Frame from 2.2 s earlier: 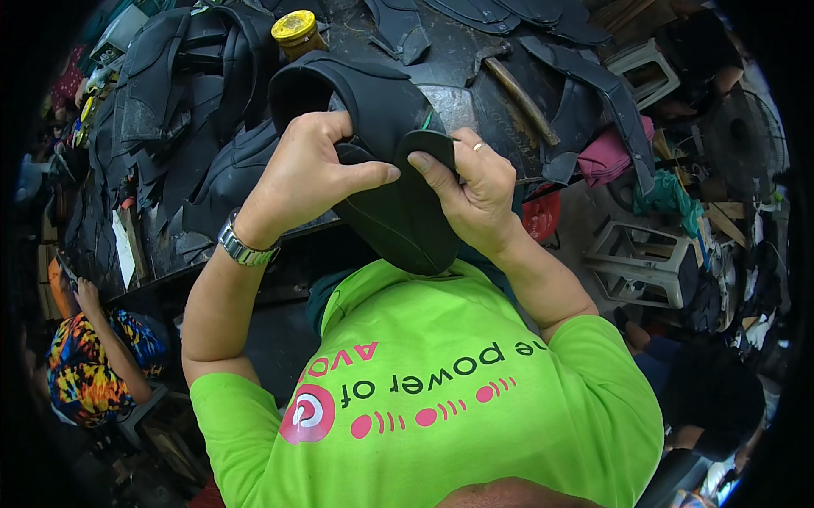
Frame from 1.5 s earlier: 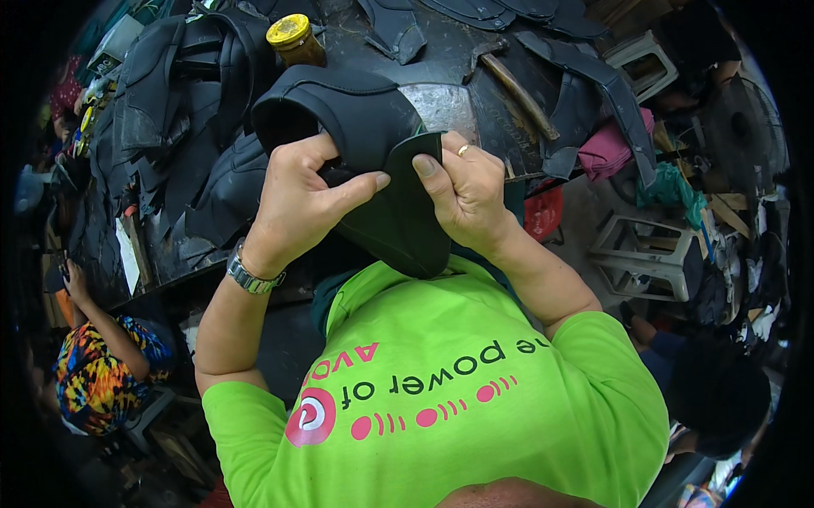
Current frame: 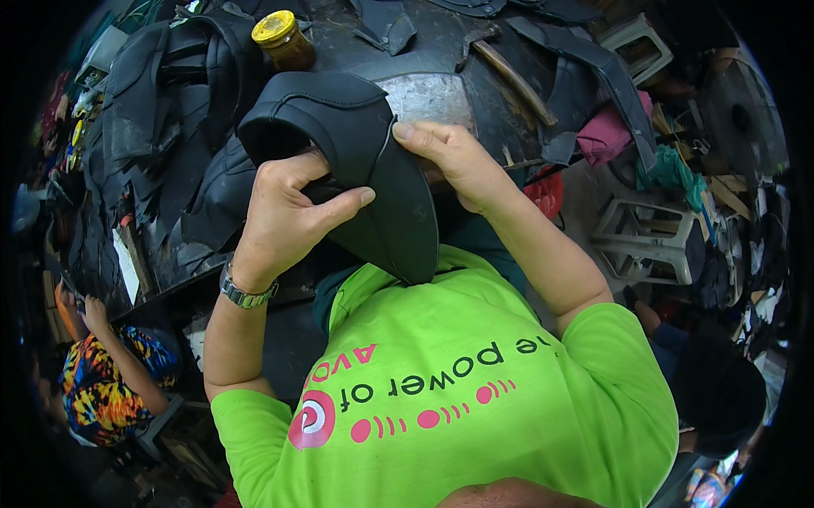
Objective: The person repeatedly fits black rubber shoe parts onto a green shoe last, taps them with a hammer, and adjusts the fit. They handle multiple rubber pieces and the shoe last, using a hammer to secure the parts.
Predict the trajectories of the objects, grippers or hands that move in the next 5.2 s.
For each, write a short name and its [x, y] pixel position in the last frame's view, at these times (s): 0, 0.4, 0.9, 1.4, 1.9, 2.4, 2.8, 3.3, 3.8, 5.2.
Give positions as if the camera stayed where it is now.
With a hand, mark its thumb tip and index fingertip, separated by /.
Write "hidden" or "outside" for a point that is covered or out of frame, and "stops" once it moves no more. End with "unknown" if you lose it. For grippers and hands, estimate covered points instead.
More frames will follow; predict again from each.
black shoe upper with teal lining: [362, 165] [385, 169] [384, 178] [387, 180] [381, 180] [382, 178] [382, 181] [381, 182] [382, 183] [394, 196]
left hand: [366, 196]/[357, 170] [375, 195]/[342, 157] [362, 200]/[329, 180] [358, 210]/[348, 191] [351, 203]/[345, 189] [357, 195]/[349, 180] [362, 198]/[349, 181] [351, 191]/[340, 181] [353, 189]/[344, 176] [379, 175]/[367, 159]
right hand: [395, 124]/[381, 149] [419, 119]/[404, 107] [385, 164]/[372, 153] [378, 153]/[371, 140] [373, 152]/[368, 144] [387, 194]/[370, 157] [385, 200]/[375, 168] [388, 197]/[378, 167] [391, 196]/[376, 166] [392, 188]/[380, 156]

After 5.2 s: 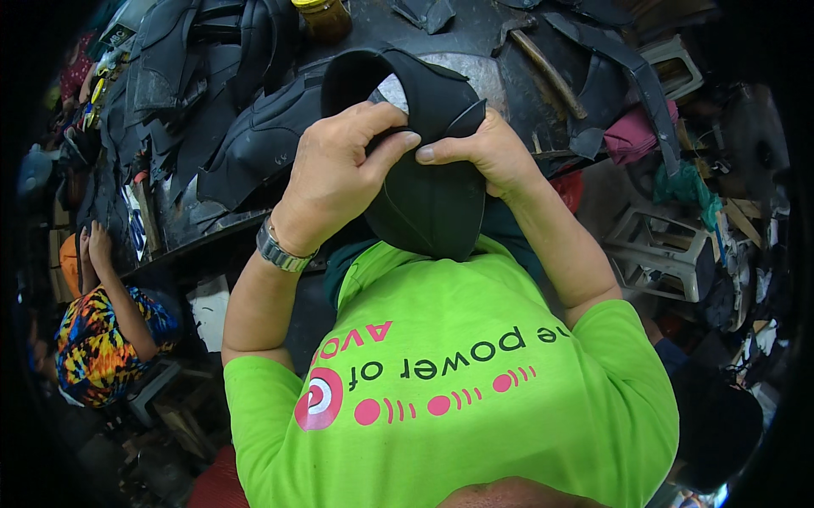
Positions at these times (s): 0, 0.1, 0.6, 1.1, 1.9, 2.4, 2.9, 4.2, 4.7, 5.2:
black shoe upper with teal lining: [422, 165] [432, 162] [435, 129] [430, 140] [435, 143] [439, 145] [429, 140] [413, 108] stops
wooden-handled hammer: [542, 67] [542, 67] [542, 67] [542, 67] [542, 67] [542, 67] [542, 67] hidden [552, 14] [437, 124]
left hand: [410, 142]/[400, 126] [414, 145]/[407, 123] [386, 134]/[369, 98] [386, 127]/[362, 105] [386, 128]/[359, 99] [424, 129]/[419, 108] [410, 126]/[412, 116] [308, 129]/[321, 108] [307, 127]/[315, 101] [308, 125]/[318, 99]
right hand: [421, 157]/[412, 126] [434, 155]/[421, 118] [474, 117]/[465, 94] [472, 132]/[465, 122] [479, 130]/[466, 117] [452, 139]/[449, 111] [440, 150]/[436, 110] [495, 72]/[494, 20] [552, 31]/[543, 16] [445, 146]/[442, 124]

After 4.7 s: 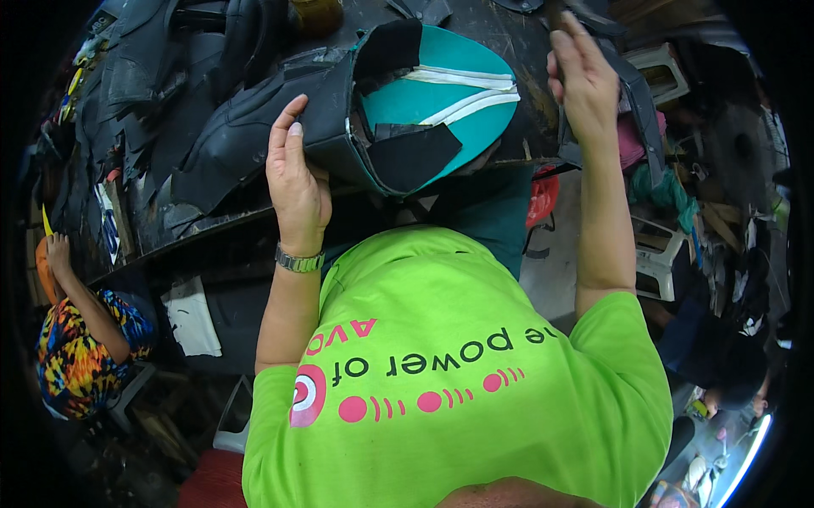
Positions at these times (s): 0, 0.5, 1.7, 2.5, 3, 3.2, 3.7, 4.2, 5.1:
black shoe upper with teal lining: [404, 109] [405, 106] [440, 98] [426, 117] [428, 106] [432, 106] [425, 113] [431, 117] [425, 108]
wooden-handled hammer: [557, 23] [429, 128] [460, 171] [495, 115] [507, 140] [483, 162] [481, 132] [436, 121] [541, 91]
left hand: [292, 125]/[301, 96] [293, 123]/[305, 95] [348, 86]/[346, 63] [327, 92]/[337, 78] [340, 83]/[347, 67] [343, 83]/[352, 67] [327, 75]/[344, 67] [337, 77]/[351, 69] [336, 86]/[340, 57]
right hand: [558, 41]/[548, 24] [439, 152]/[435, 128] [468, 197]/[462, 171] [516, 154]/[506, 122] [502, 180]/[493, 149] [491, 196]/[481, 164] [493, 157]/[486, 128] [461, 142]/[450, 120] [425, 187]/[412, 130]

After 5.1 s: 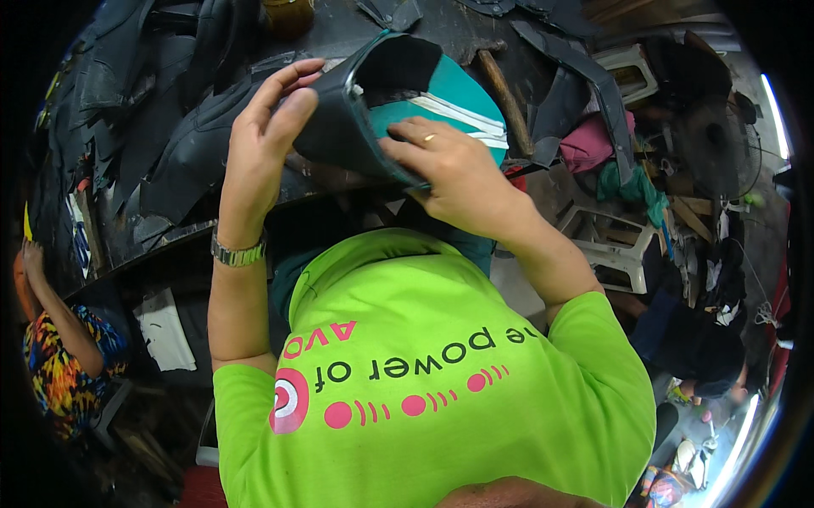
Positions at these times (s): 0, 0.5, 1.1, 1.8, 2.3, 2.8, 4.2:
black shoe upper with teal lining: [392, 112] [436, 154] [403, 150] [394, 147] stops
left hand: [303, 91]/[308, 61] [350, 118]/[368, 88] [379, 129]/[389, 119] [387, 130]/[385, 117] [395, 153]/[390, 135] [392, 153]/[388, 127] [397, 150]/[394, 121]
right hand: [393, 191]/[379, 135] [497, 130]/[464, 114] [472, 114]/[497, 59] [425, 141]/[427, 130] [422, 134]/[430, 76] [413, 134]/[412, 114] [409, 130]/[410, 112]

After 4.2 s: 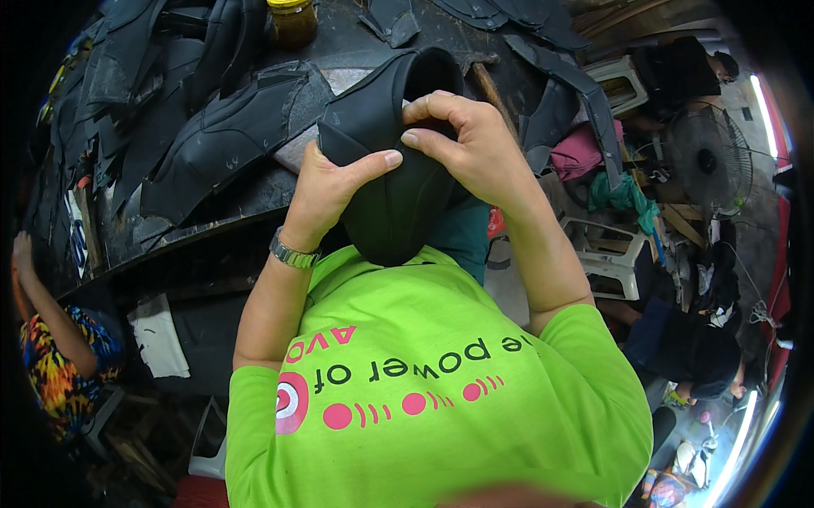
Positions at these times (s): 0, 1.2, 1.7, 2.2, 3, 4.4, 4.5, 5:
black shoe upper with teal lining: [394, 152] [370, 143] [371, 146] [371, 146] [393, 132] [388, 138] [387, 140] [441, 120]
wooden-handled hammer: [490, 91] [483, 83] [400, 100] [404, 82] [444, 132] [488, 59] [525, 63] [515, 111]
left hand: [397, 157]/[394, 129] [312, 113]/[303, 60] [316, 105]/[315, 56] [317, 106]/[310, 61] [334, 88]/[317, 50] [315, 115]/[300, 95] [313, 119]/[300, 97] [366, 126]/[360, 96]
right hand: [409, 138]/[410, 121] [491, 114]/[493, 82] [419, 136]/[410, 94] [414, 131]/[412, 85] [443, 165]/[445, 124] [487, 112]/[494, 69] [514, 87]/[530, 57] [365, 179]/[378, 119]

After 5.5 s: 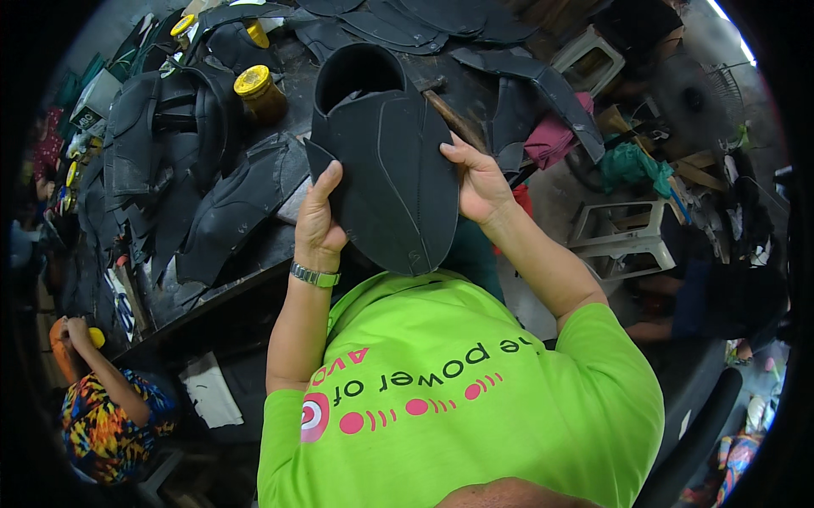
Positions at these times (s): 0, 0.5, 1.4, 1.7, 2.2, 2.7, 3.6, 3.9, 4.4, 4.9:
black shoe upper with teal lining: [384, 163] [374, 170] [375, 180] [378, 186] [381, 190] [327, 180] [372, 190] stops
left hand: [335, 166]/[351, 154] [333, 179]/[339, 165] [307, 177]/[328, 162] [299, 177]/[328, 162] [298, 191]/[322, 172] [275, 184]/[297, 153] [380, 200]/[381, 153] [398, 197]/[395, 156] stops
right hand: [443, 144]/[425, 124] [428, 161]/[414, 142] [438, 162]/[422, 150] [443, 153]/[414, 158] [443, 156]/[415, 160] [410, 186]/[424, 117] [425, 175]/[425, 122] [439, 166]/[419, 154] [443, 166]/[423, 162] [445, 171]/[422, 167]

